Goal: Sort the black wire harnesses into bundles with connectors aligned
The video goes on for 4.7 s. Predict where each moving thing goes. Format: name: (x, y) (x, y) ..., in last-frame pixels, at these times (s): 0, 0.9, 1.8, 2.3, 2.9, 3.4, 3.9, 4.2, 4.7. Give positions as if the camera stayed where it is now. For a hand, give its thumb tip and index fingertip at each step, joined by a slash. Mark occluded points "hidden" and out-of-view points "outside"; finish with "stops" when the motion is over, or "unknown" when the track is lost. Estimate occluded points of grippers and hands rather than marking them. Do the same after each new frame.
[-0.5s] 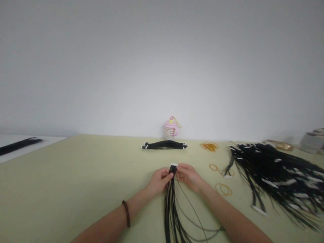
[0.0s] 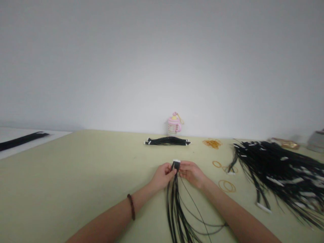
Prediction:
black wire harness with white connectors: (175, 202) (181, 204) (188, 185) (191, 176) stops
pink striped cup with handle: (174, 126) (174, 126) (174, 126) (174, 126) (174, 126) (171, 127) (173, 123) (177, 143) (185, 153)
yellow and pink straw cap with strap: (175, 116) (175, 116) (175, 116) (175, 116) (175, 116) (173, 116) (176, 109) (175, 117) (180, 125)
right hand: (179, 168)/(177, 165) (182, 163)/(182, 164) (209, 149)/(207, 148) (206, 151)/(206, 150) (202, 152)/(202, 151) (179, 128)/(180, 127) (175, 120)/(177, 123) (183, 132)/(187, 132) (194, 146)/(188, 143)

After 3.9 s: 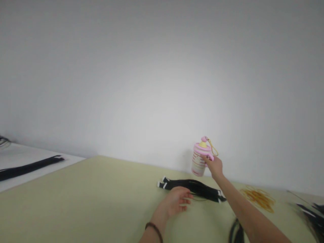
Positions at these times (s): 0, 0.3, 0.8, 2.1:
pink striped cup with handle: (200, 159) (233, 226) hidden outside
yellow and pink straw cap with strap: (204, 142) (219, 170) hidden hidden
left hand: (190, 188)/(190, 190) (217, 187)/(211, 166) outside/(261, 206) (227, 187)/(214, 175)
right hand: (202, 155)/(205, 160) (231, 189)/(235, 188) outside/(255, 221) (244, 214)/(263, 218)

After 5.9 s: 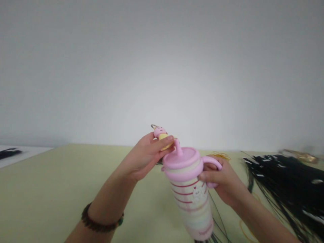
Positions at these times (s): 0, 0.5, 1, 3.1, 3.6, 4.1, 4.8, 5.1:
black wire harness with white connectors: (214, 236) (214, 236) (214, 236) (214, 236) (214, 236) (214, 236) outside hidden
pink striped cup with handle: (190, 192) (193, 196) (193, 192) (171, 139) (167, 141) (171, 139) stops
yellow and pink straw cap with strap: (162, 137) (169, 139) (177, 147) (173, 124) stops
left hand: (174, 137)/(174, 139) (182, 140)/(178, 140) (167, 150)/(161, 144) (131, 123)/(130, 127) (136, 126)/(135, 129) (139, 126)/(134, 129) (213, 207)/(209, 206) (213, 197)/(212, 200)
right hand: (197, 177)/(207, 173) (193, 178)/(212, 175) (194, 173)/(214, 173) (182, 131)/(181, 130) (176, 135)/(176, 135) (193, 147)/(194, 147) (206, 205)/(211, 194) (218, 191)/(215, 191)

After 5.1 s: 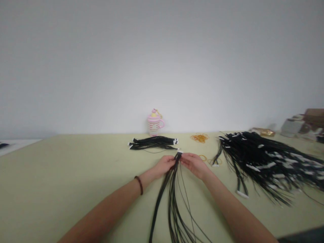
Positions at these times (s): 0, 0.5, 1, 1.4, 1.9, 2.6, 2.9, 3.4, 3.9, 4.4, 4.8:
black wire harness with white connectors: (172, 196) (170, 192) (172, 191) (171, 192) (171, 193) (172, 193) (173, 193) (172, 191) (174, 180) stops
left hand: (180, 161)/(180, 164) (172, 156)/(172, 159) (175, 164)/(175, 161) (175, 163)/(174, 161) (177, 165)/(180, 157) (178, 163)/(182, 160) (179, 164)/(181, 160) (177, 160)/(179, 157) (165, 147)/(167, 149) (166, 149)/(166, 149) (167, 154)/(167, 149)
right hand: (181, 155)/(181, 157) (170, 165)/(173, 167) (176, 164)/(178, 160) (175, 171)/(179, 150) (177, 162)/(173, 156) (183, 154)/(177, 153) (183, 154)/(178, 154) (179, 160)/(176, 156) (198, 156)/(199, 156) (196, 155)/(197, 157) (180, 166)/(179, 169)

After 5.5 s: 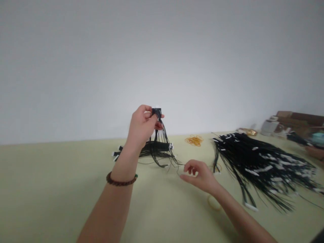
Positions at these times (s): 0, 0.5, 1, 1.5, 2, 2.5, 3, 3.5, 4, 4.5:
black wire harness with white connectors: (161, 140) (175, 137) (161, 136) (158, 141) (165, 141) (179, 146) (185, 149) (187, 153) stops
left hand: (160, 113)/(155, 111) (175, 109)/(169, 105) (152, 110)/(149, 106) (146, 112)/(142, 109) (169, 114)/(167, 114) (185, 116)/(182, 116) (190, 118)/(185, 119) (191, 119)/(187, 118) (194, 127)/(191, 125) (192, 125)/(191, 125)
right hand: (182, 175)/(185, 174) (175, 179)/(175, 169) (183, 167)/(184, 171) (183, 175)/(183, 172) (186, 169)/(186, 165) (188, 128)/(186, 122) (190, 135)/(193, 125) (191, 134)/(193, 131) (193, 133)/(198, 140) (196, 131)/(194, 128)

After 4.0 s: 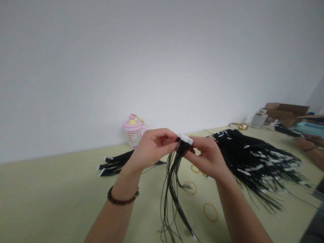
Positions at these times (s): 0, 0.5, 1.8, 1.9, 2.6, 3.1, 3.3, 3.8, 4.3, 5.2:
black wire harness with white connectors: (172, 181) (173, 179) (159, 158) (153, 155) (144, 161) (142, 158) (143, 158) (148, 161) (132, 153) (143, 155)
left hand: (181, 145)/(178, 142) (178, 142)/(177, 141) (143, 119)/(149, 115) (133, 116)/(143, 114) (126, 110)/(140, 113) (116, 110)/(135, 113) (120, 110)/(139, 114) (125, 110)/(147, 115) (87, 104)/(115, 109) (126, 115)/(135, 122)
right hand: (181, 150)/(186, 158) (184, 148)/(181, 145) (173, 164)/(171, 170) (171, 169)/(166, 174) (153, 191)/(143, 189) (150, 179)/(148, 176) (150, 171)/(152, 168) (152, 165)/(154, 170) (151, 206)/(151, 202) (162, 199)/(162, 202)

